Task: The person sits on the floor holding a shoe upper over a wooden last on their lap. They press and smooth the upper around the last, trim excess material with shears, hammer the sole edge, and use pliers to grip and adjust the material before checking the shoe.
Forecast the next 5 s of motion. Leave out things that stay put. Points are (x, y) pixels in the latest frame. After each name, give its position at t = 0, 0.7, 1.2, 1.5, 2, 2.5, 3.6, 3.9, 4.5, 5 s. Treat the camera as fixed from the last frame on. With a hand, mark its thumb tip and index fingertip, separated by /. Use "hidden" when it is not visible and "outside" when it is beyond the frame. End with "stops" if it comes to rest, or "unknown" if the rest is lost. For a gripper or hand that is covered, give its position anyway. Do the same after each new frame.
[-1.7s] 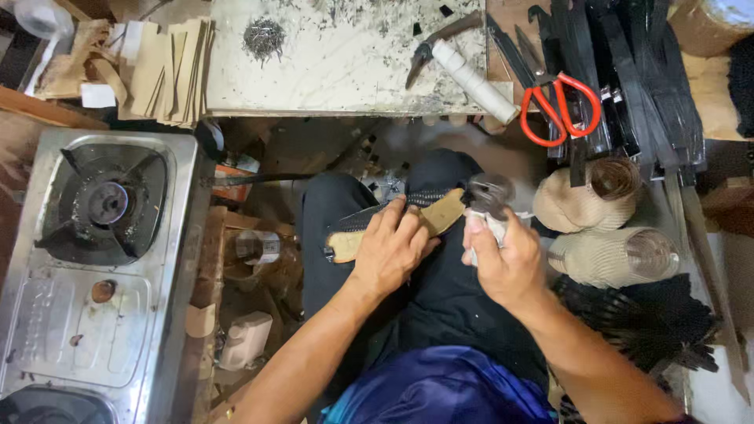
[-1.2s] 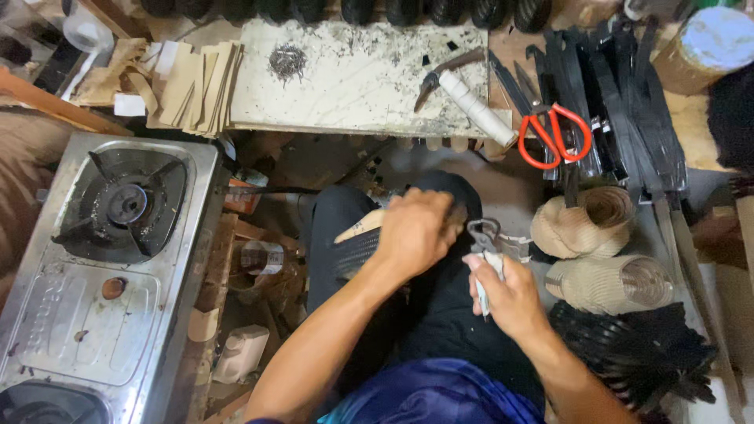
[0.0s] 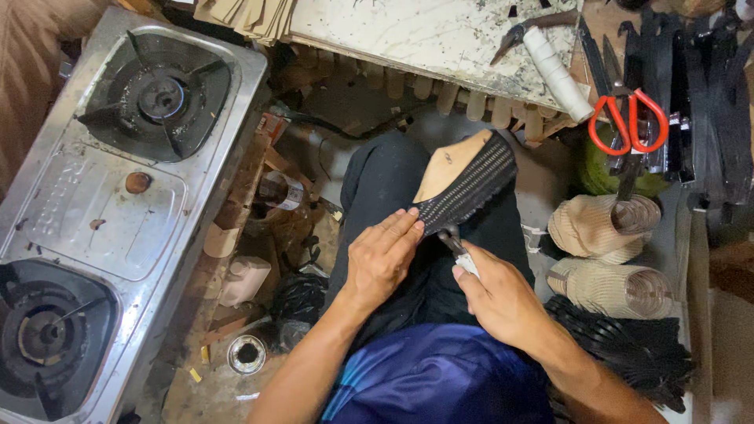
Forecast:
black woven shoe on wooden last: (454, 191) (453, 197) (434, 168) (439, 156) (439, 152) (437, 153) (442, 145) (445, 144) (442, 140) (434, 143)
metal pincers with white-wrapped handles: (462, 256) (454, 262) (421, 225) (415, 212) (436, 218) (438, 206) (446, 201) (441, 202) (442, 181) (466, 193)
left hand: (415, 239)/(419, 223) (417, 245)/(422, 229) (391, 213)/(390, 196) (394, 197)/(402, 171) (404, 190)/(406, 159) (404, 196)/(407, 161) (410, 187)/(413, 153) (413, 179)/(413, 152) (409, 169)/(411, 139) (403, 172)/(408, 138)
right hand: (460, 272)/(454, 245) (457, 278)/(448, 243) (424, 242)/(418, 212) (425, 236)/(429, 206) (432, 228)/(427, 217) (440, 223)/(437, 188) (449, 215)/(443, 184) (448, 218)/(444, 190) (437, 194)/(445, 192) (444, 186)/(443, 182)

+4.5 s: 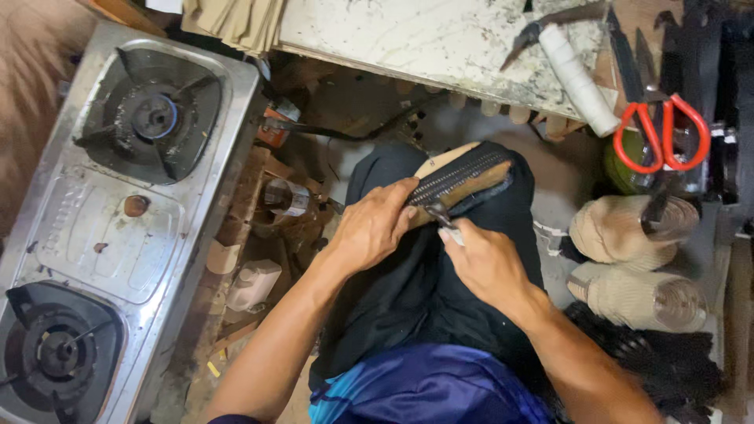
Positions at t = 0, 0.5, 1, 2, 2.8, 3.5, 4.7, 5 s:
black woven shoe on wooden last: (448, 183) (440, 183) (476, 246) (417, 238) (475, 265) stops
metal pincers with white-wrapped handles: (448, 226) (472, 246) (545, 196) (496, 259) (508, 249) (516, 248) (513, 257) (516, 247)
left hand: (412, 213)/(414, 181) (407, 214)/(412, 178) (396, 264)/(414, 225) (415, 216)/(406, 175) (490, 255)/(479, 197) (491, 244)/(483, 194) (488, 227)/(484, 190) (492, 239)/(482, 192)
right hand: (442, 241)/(452, 238) (448, 237)/(448, 230) (560, 205)/(538, 207) (487, 270)/(483, 256) (547, 278)/(523, 233) (542, 282)/(528, 230) (508, 270)/(514, 233) (532, 277)/(529, 234)

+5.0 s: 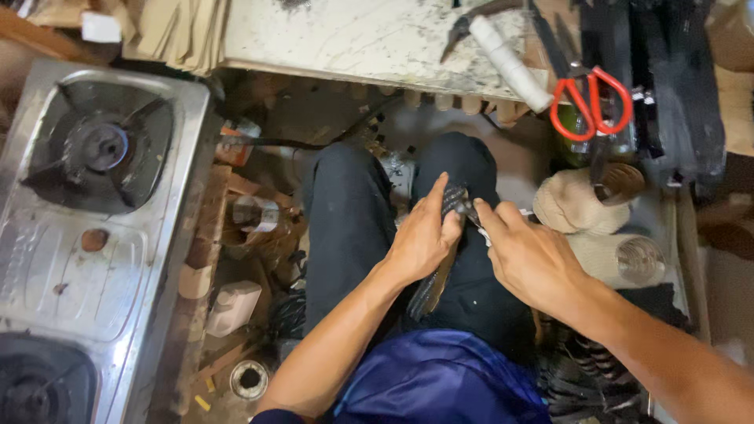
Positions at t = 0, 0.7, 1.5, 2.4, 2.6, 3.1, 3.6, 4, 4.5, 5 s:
black woven shoe on wooden last: (441, 250) (445, 251) (442, 251) (420, 246) (420, 251) (423, 256) (424, 256) (425, 256) (425, 259) (463, 269)
metal pincers with white-wrapped handles: (476, 223) (481, 229) (472, 232) (449, 233) (443, 239) (453, 232) (455, 231) (450, 238) (478, 263) (518, 280)
left hand: (454, 219)/(439, 177) (455, 216)/(445, 179) (449, 205)/(449, 183) (421, 189)/(422, 181) (414, 203)/(417, 187) (400, 202)/(425, 191) (401, 198)/(427, 189) (399, 195)/(428, 189) (404, 212)/(426, 196) (473, 281)/(464, 236)
right hand: (494, 248)/(486, 208) (489, 251)/(484, 210) (479, 259)/(481, 209) (451, 254)/(450, 207) (445, 256)/(442, 210) (450, 247)/(465, 245) (457, 245)/(467, 240) (453, 260)/(470, 253) (468, 269)/(472, 251) (525, 303)/(519, 304)

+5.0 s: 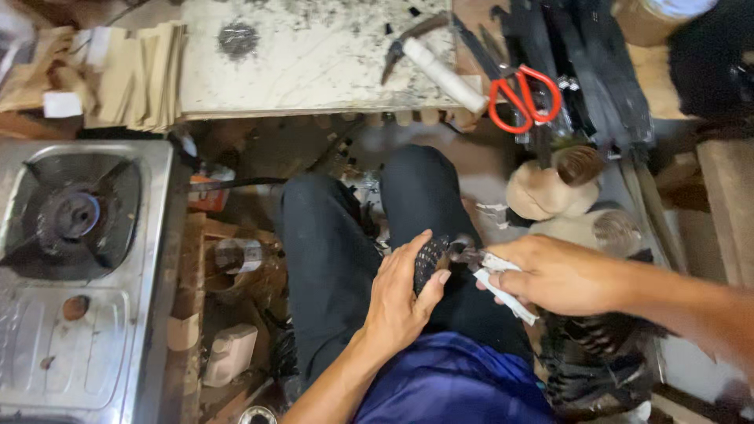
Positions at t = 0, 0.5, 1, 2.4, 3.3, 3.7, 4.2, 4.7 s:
black woven shoe on wooden last: (431, 265) (445, 270) (415, 255) (363, 212) (374, 217) (350, 211) (363, 227) (352, 221)
metal pincers with white-wrapped handles: (485, 266) (494, 261) (459, 257) (398, 209) (409, 217) (380, 213) (412, 234) (399, 220)
left hand: (444, 275)/(426, 234) (457, 282)/(442, 237) (429, 262)/(412, 222) (368, 221)/(353, 178) (378, 233)/(363, 191) (335, 214)/(342, 178) (365, 239)/(353, 198) (356, 231)/(349, 187)
right hand: (495, 287)/(491, 289) (522, 282)/(495, 266) (462, 271)/(449, 244) (452, 225)/(397, 185) (456, 229)/(410, 200) (401, 232)/(373, 193) (419, 252)/(404, 245) (415, 235)/(374, 196)

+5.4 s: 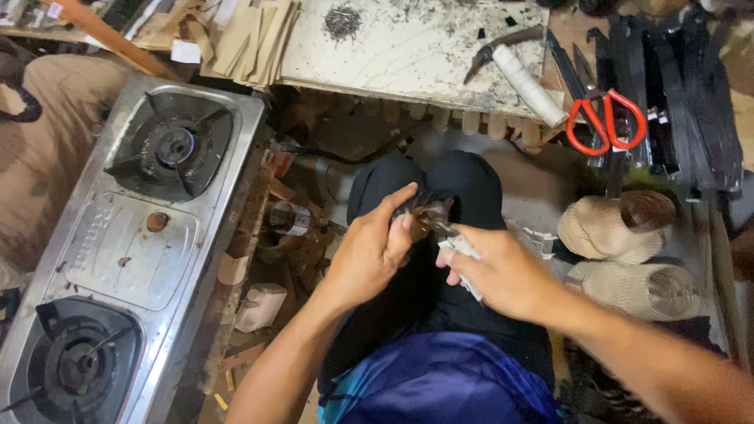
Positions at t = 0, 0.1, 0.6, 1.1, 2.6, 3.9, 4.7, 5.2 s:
metal pincers with white-wrapped handles: (451, 240) (462, 246) (481, 246) (452, 228) (461, 250) (453, 276) (450, 261) (433, 261)
left hand: (405, 223)/(411, 192) (416, 231)/(417, 192) (442, 248)/(435, 205) (412, 217)/(415, 181) (423, 249)/(423, 211) (410, 262)/(409, 220) (411, 243)/(412, 202) (404, 246)/(404, 212)
right hand: (451, 259)/(445, 262) (461, 260)/(450, 266) (495, 267)/(497, 258) (447, 241)/(433, 207) (462, 271)/(440, 249) (450, 286)/(438, 295) (444, 272)/(437, 255) (445, 280)/(449, 269)

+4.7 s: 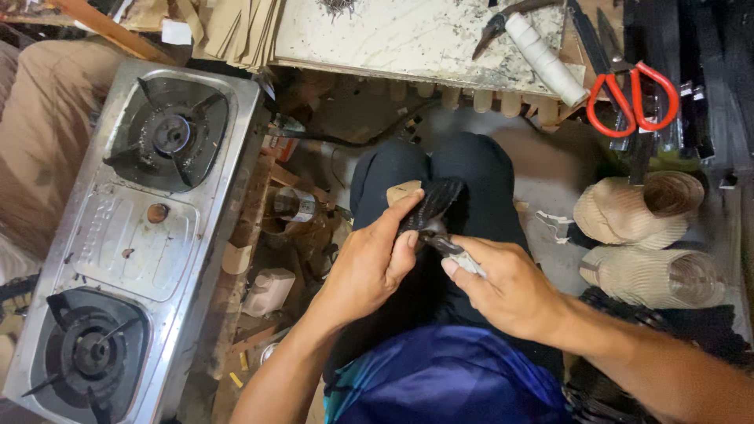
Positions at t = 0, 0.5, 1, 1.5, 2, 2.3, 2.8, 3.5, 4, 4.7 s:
black woven shoe on wooden last: (424, 212) (422, 212) (419, 217) (417, 218) (408, 221) (404, 220) (401, 222) (399, 218) (429, 217) (422, 213)
metal pincers with white-wrapped handles: (456, 254) (438, 253) (443, 282) (488, 226) (417, 220) (406, 223) (411, 222) (421, 201) (466, 274) (438, 258)
left hand: (413, 237)/(414, 192) (405, 239)/(407, 202) (397, 251)/(400, 208) (397, 258)/(400, 213) (395, 226)/(393, 189) (389, 221)/(391, 188) (389, 217)/(391, 184) (389, 217)/(389, 179) (422, 258)/(415, 209) (405, 243)/(409, 205)
right hand: (449, 267)/(442, 248) (450, 274)/(455, 261) (441, 297)/(428, 299) (479, 249)/(456, 227) (411, 223)/(419, 187) (413, 229)/(413, 191) (413, 224)/(414, 189) (421, 209)/(418, 184) (477, 291)/(468, 285) (450, 276)/(447, 260)

